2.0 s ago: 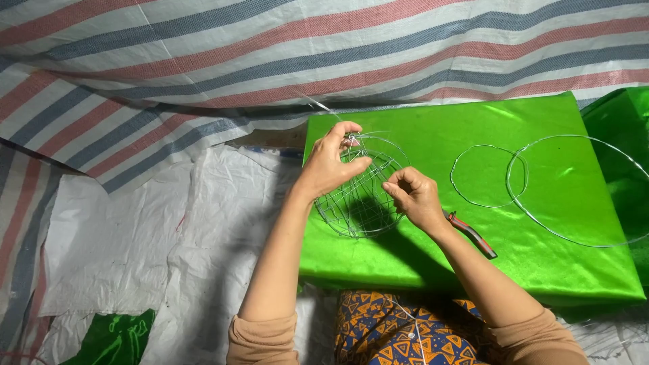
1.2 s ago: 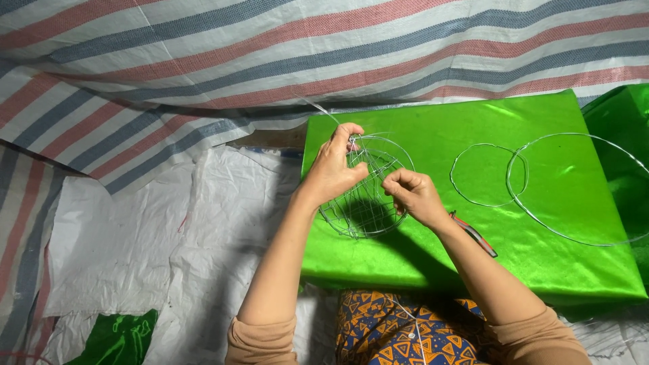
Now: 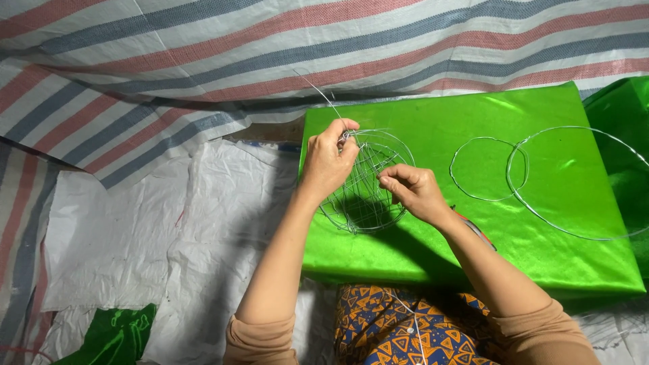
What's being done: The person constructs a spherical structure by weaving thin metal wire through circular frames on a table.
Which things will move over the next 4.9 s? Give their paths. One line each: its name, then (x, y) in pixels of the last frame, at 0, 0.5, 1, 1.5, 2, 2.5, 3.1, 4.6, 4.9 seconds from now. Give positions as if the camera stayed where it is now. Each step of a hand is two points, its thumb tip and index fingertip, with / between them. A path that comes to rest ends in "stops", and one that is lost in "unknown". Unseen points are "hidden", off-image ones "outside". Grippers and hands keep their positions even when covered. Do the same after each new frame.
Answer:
spherical wire cage: (364, 180) (367, 202) (376, 219) (370, 215) (377, 209) (374, 204) (375, 207) stops
left hand: (347, 141)/(358, 130) (352, 153)/(368, 145) (363, 196)/(361, 158) (372, 203)/(375, 199) (372, 206)/(368, 200) (379, 214)/(373, 199) (375, 209)/(373, 196) (380, 212)/(362, 196) (372, 214)/(364, 188)
right hand: (380, 181)/(379, 181) (388, 180)/(383, 175) (368, 166)/(360, 163) (368, 177)/(365, 177) (377, 190)/(371, 191) (374, 178)/(372, 169) (373, 173)/(367, 172) (358, 170)/(350, 172) (361, 168)/(353, 169)

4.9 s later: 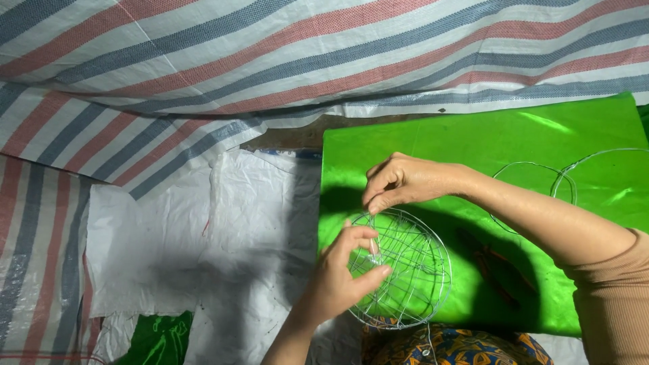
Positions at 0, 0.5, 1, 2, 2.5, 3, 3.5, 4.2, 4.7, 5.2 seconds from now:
spherical wire cage: (393, 267) (388, 262) (374, 259) (374, 262) (371, 251) (372, 245) (364, 245) (371, 245) (380, 241) (387, 234)
left hand: (387, 270)/(377, 239) (384, 237)/(362, 226) (362, 255)/(350, 249) (330, 239)/(347, 235) (391, 253)/(352, 241) (383, 250)/(366, 236) (394, 245)/(373, 229) (392, 264)/(383, 248) (327, 250)/(319, 234) (337, 221)/(337, 201)
right hand: (373, 215)/(364, 213) (377, 199)/(370, 195) (366, 191)/(362, 191) (372, 182)/(376, 174) (412, 207)/(417, 194) (444, 221)/(459, 227) (425, 221)/(413, 211) (452, 206)/(437, 208) (452, 236)/(449, 206) (436, 230)/(437, 201)

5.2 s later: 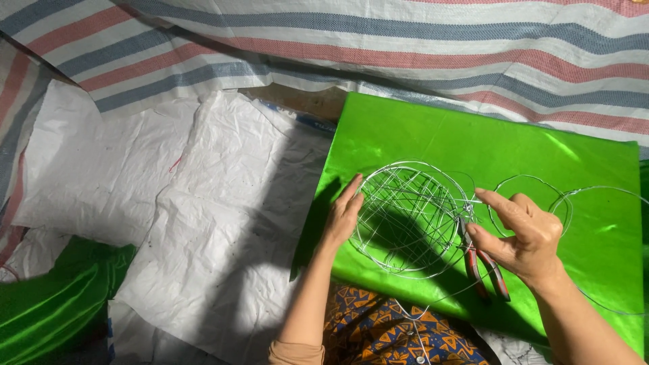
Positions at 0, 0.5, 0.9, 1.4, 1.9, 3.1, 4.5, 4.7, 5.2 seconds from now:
spherical wire cage: (412, 218) (414, 214) (415, 215) (414, 210) (410, 209) (417, 173) (411, 164) (407, 164) (403, 169)
left hand: (360, 192)/(361, 173) (361, 209)/(364, 176) (358, 204)/(362, 178) (364, 207)/(359, 180) (353, 212)/(348, 194) (386, 210)/(387, 214) (416, 223)/(414, 222) (418, 224)/(416, 222) (420, 228)/(415, 227)
right hand: (471, 224)/(481, 197) (460, 212)/(467, 187) (456, 201)/(461, 180) (464, 192)/(465, 168) (439, 190)/(435, 177) (500, 127)/(502, 100) (413, 248)/(417, 232) (400, 237)/(404, 231) (417, 242)/(421, 242)

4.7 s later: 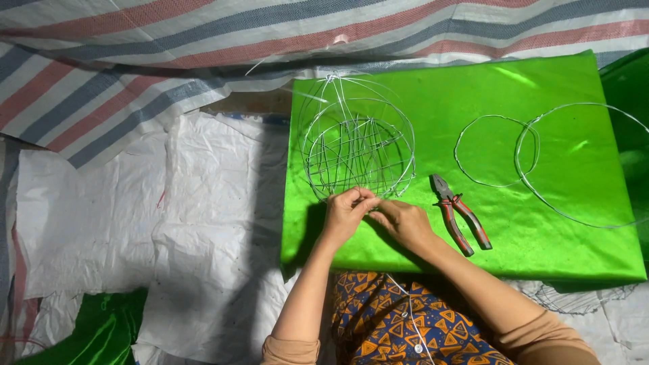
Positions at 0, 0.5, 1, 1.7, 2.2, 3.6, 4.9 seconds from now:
spherical wire cage: (357, 144) (357, 149) (358, 150) (365, 160) (363, 160) (357, 147) (360, 153)
left hand: (379, 200)/(377, 199) (385, 203)/(379, 203) (377, 203)/(381, 199) (388, 211)/(385, 214) (384, 211)/(381, 216) (383, 208)/(375, 196) (381, 207)/(370, 197)
right hand: (372, 216)/(376, 209) (391, 216)/(395, 215) (402, 211)/(401, 210) (399, 208)/(408, 198) (398, 202)/(402, 207) (383, 214)/(386, 211) (386, 213)/(389, 214)

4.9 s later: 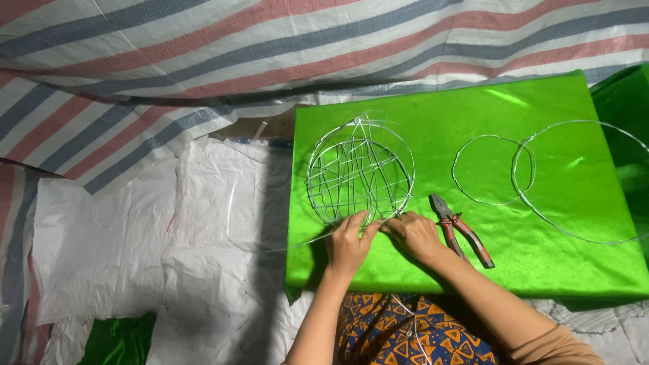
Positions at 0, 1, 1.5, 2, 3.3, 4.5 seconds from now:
left hand: (382, 222)/(371, 213) (373, 106)/(372, 87) (367, 111)/(370, 118) (356, 125)/(371, 112) (358, 124)/(364, 121) (364, 218)/(369, 213)

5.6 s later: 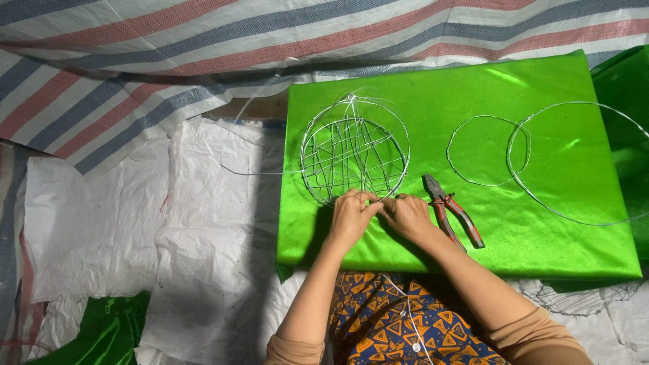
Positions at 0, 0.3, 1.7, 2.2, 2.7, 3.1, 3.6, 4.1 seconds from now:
left hand: (379, 207)/(374, 210) (379, 207)/(379, 211) (389, 207)/(385, 211) (388, 212)/(383, 215) (387, 211)/(382, 214) (382, 213)/(378, 216) (383, 213)/(377, 215) (389, 216)/(385, 201)
right hand: (382, 212)/(391, 217) (379, 210)/(389, 218) (423, 180)/(425, 173) (422, 161)/(424, 153) (436, 150)/(433, 142) (418, 175)/(413, 167) (437, 165)/(432, 160) (392, 210)/(394, 188)

